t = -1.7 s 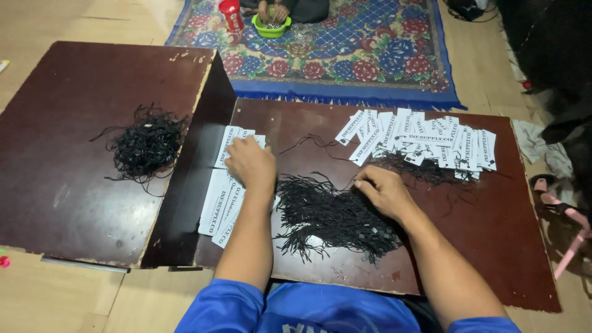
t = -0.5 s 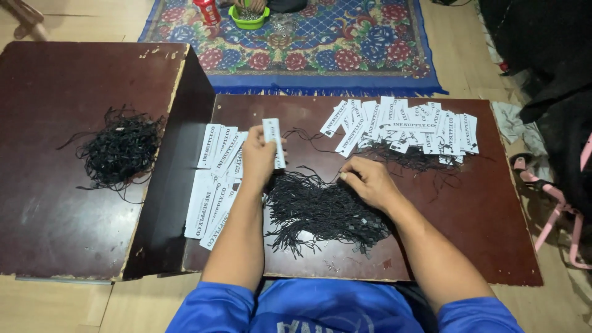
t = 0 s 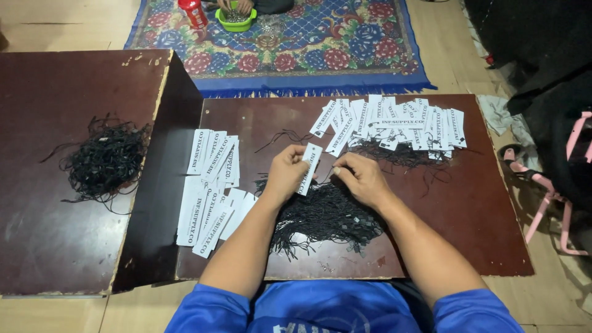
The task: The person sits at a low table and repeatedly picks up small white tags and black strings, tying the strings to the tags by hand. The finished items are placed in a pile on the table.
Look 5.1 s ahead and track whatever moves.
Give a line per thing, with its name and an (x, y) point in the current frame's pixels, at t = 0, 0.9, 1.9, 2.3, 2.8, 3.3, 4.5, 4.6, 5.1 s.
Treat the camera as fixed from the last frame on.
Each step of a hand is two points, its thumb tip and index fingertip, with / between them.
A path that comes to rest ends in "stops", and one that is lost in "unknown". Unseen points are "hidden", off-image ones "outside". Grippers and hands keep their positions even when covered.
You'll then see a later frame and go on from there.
white printed paper tag: (308, 169) (324, 186) (322, 193) (323, 194) (326, 195) (327, 195) (317, 190) (316, 189) (327, 156)
left hand: (307, 165)/(311, 151) (331, 172)/(333, 160) (326, 169)/(326, 170) (325, 169)/(325, 173) (324, 168)/(323, 175) (323, 168)/(323, 174) (312, 160)/(314, 158) (309, 155)/(310, 156) (320, 170)/(327, 161)

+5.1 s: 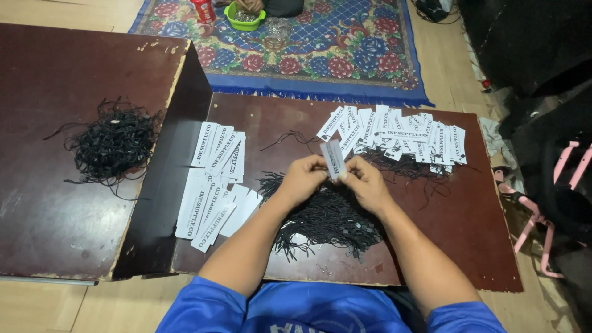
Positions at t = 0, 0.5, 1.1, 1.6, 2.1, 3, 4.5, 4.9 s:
white printed paper tag: (334, 160) (341, 152) (342, 150) (347, 145) (333, 151) (346, 144) (431, 141) (416, 140)
thin black string: (333, 179) (332, 173) (335, 178) (336, 170) (339, 178) (338, 170) (388, 159) (380, 158)
left hand: (326, 174)/(333, 166) (320, 160)/(323, 163) (333, 176)/(331, 172) (329, 174)/(324, 176) (326, 171)/(325, 172) (329, 175)/(329, 173) (321, 164)/(322, 154) (320, 165)/(322, 154)
right hand: (340, 173)/(341, 173) (347, 166)/(349, 166) (345, 166)/(347, 167) (350, 163)/(351, 164) (355, 163)/(357, 159) (350, 168)/(348, 160) (404, 145)/(426, 134) (378, 159)/(378, 156)

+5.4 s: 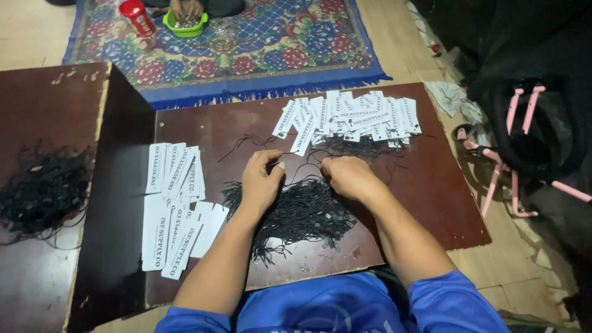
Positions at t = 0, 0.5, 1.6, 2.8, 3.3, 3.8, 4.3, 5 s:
white printed paper tag: hidden hidden hidden hidden hidden hidden (180, 154) (202, 153)
thin black string: (319, 166) (305, 169) (291, 154) (296, 173) (289, 175) stops
left hand: (281, 165)/(280, 156) (297, 177)/(297, 156) (246, 150)/(250, 152) (292, 172)/(299, 159) (202, 156)/(188, 160) (194, 164)/(178, 163) (175, 163)/(174, 162) (194, 158)/(194, 146)
right hand: (334, 182)/(331, 175) (318, 176)/(315, 170) (338, 146)/(337, 139) (298, 177)/(297, 177) stops

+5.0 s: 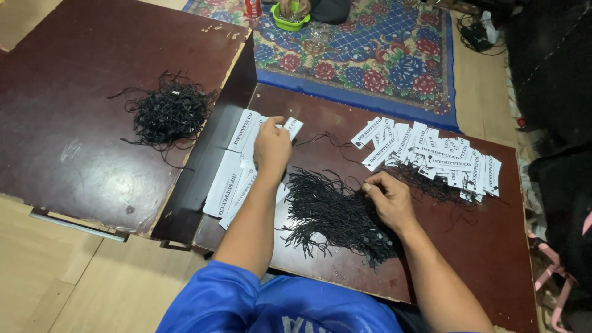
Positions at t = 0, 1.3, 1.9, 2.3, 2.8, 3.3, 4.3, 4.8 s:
white printed paper tag: (289, 132) (349, 184) (371, 171) (371, 173) (356, 173) (366, 178) (352, 200) (355, 202)
thin black string: (357, 182) (368, 181) (374, 178) (372, 186) (366, 184) stops
left hand: (280, 134)/(283, 124) (358, 176)/(359, 175) (366, 177)/(368, 163) (369, 174)/(365, 171) (355, 178)/(364, 169) (369, 182)/(373, 171) (362, 179)/(363, 179) (361, 177)/(361, 182)
right hand: (366, 184)/(365, 184) (375, 176)/(374, 177) (380, 175)/(379, 172) (371, 180)/(372, 179) (371, 177)/(371, 177) (372, 178)/(373, 180) (366, 185)/(367, 187) (366, 184)/(366, 187)

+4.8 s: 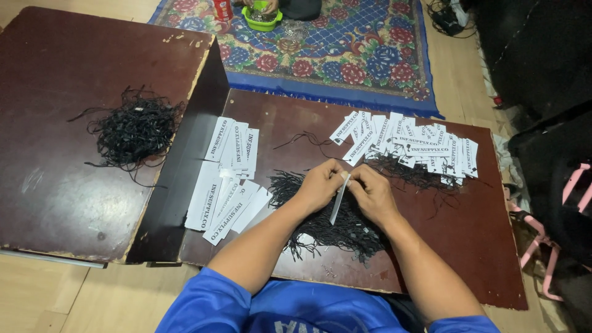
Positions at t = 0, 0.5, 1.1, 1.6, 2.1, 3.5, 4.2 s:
white printed paper tag: (339, 199) (343, 201) (348, 200) (346, 199) (343, 201) (339, 160) (342, 157)
right hand: (348, 180)/(349, 183) (348, 179)/(347, 182) (349, 179)/(348, 179) (347, 183)/(341, 171) (353, 185)/(348, 175) (354, 176)/(356, 176) (360, 170)/(365, 169)

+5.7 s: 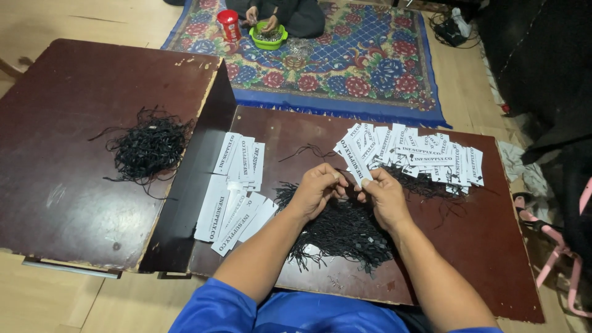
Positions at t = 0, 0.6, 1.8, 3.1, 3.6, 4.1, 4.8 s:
white printed paper tag: (354, 163) (355, 163) (380, 152) (450, 143) (467, 151) (453, 160) (453, 160)
thin black string: (351, 187) (353, 190) (357, 195) (451, 176) (467, 181) (447, 193) (447, 193)
left hand: (340, 177)/(338, 180) (344, 186)/(344, 187) (341, 187)/(339, 189) (334, 181)/(334, 174) (334, 182)/(334, 175) (334, 182)/(334, 176) (319, 171)/(321, 166)
right hand: (362, 181)/(364, 177) (362, 180)/(365, 177) (376, 174)/(381, 171) (449, 165)/(454, 160) (474, 173)/(475, 167) (414, 166)/(415, 160) (367, 191)/(364, 189)

